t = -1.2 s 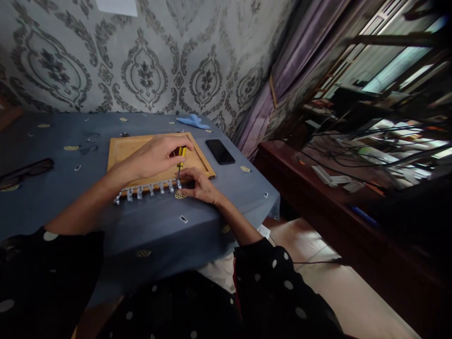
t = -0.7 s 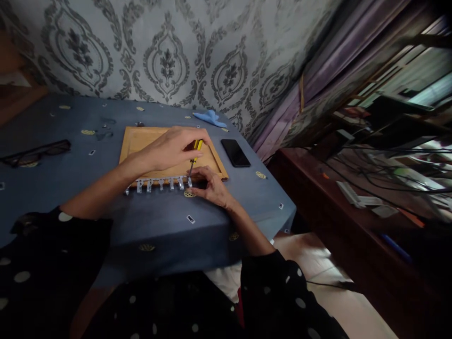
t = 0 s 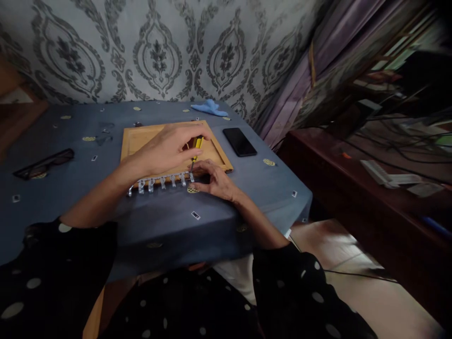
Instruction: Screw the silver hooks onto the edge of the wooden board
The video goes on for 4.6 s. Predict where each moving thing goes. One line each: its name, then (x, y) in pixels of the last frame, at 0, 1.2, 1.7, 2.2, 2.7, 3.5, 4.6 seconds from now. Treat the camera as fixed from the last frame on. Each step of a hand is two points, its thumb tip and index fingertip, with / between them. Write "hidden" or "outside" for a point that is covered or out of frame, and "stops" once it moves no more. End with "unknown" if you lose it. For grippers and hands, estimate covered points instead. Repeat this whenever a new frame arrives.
yellow and black screwdriver: (196, 153) (196, 152) (195, 146) (194, 146) (198, 146) (200, 148) (210, 138)
left hand: (198, 149)/(209, 142) (195, 186)/(192, 156) (195, 185)/(192, 163) stops
right hand: (188, 185)/(188, 172) (190, 154)/(188, 153) (191, 152)/(186, 144) (190, 150)/(191, 148) (194, 149)/(193, 143) (193, 154)/(196, 151) (201, 138)/(208, 145)

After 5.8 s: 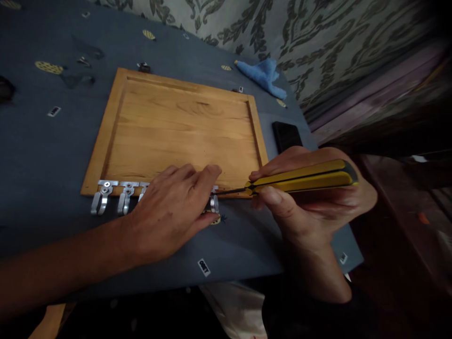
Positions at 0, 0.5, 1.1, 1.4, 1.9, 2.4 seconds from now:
yellow and black screwdriver: (281, 182) (275, 181) (277, 183) (276, 184) (311, 179) (300, 183)
right hand: (249, 184)/(264, 186) (251, 191)/(251, 178) (235, 191)/(243, 185) (233, 191)/(244, 189) (270, 181)/(269, 188) (254, 187)/(261, 192)

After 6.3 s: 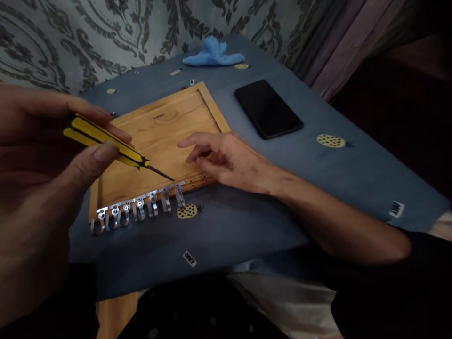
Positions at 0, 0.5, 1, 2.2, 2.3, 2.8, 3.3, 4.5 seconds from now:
yellow and black screwdriver: hidden hidden (126, 154) (143, 168) stops
silver metal hook: (78, 149) (78, 149) (78, 149) (78, 149) (78, 149) (78, 149) (78, 149) (132, 159)
right hand: (199, 162)/(175, 149) (202, 159)/(180, 150) (220, 127)/(203, 120) (214, 127)/(211, 125) (213, 126)/(210, 125) (212, 122)/(214, 123) (212, 123)/(213, 123) (177, 165)/(173, 162)

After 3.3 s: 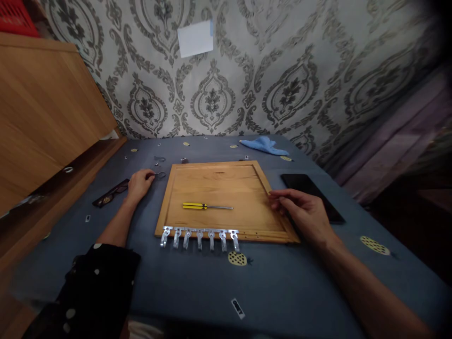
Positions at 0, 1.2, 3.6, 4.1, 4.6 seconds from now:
silver metal hook: (160, 175) (210, 200) (263, 241) (255, 242) (253, 241)
left hand: (157, 175)/(154, 171) (206, 198)/(205, 192) (234, 257)/(236, 248) (246, 261)/(237, 236) (251, 264)/(239, 237)
right hand: (272, 196)/(270, 195) (242, 217)/(235, 212) (254, 257)/(259, 263) (250, 252)/(252, 261) (249, 250)/(252, 262)

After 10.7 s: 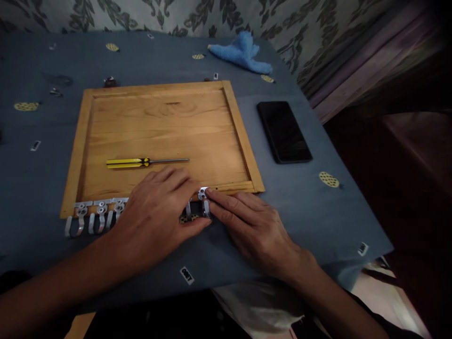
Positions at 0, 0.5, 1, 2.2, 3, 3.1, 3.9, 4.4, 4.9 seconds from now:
left hand: (204, 212)/(198, 197) (204, 211)/(197, 197) (172, 179)/(187, 177) (207, 213)/(199, 197) unknown
right hand: (222, 214)/(204, 205) (221, 214)/(202, 206) (221, 213)/(202, 206) (221, 214)/(204, 208) (221, 212)/(201, 207) (220, 211)/(201, 207) (220, 204)/(195, 204) stops

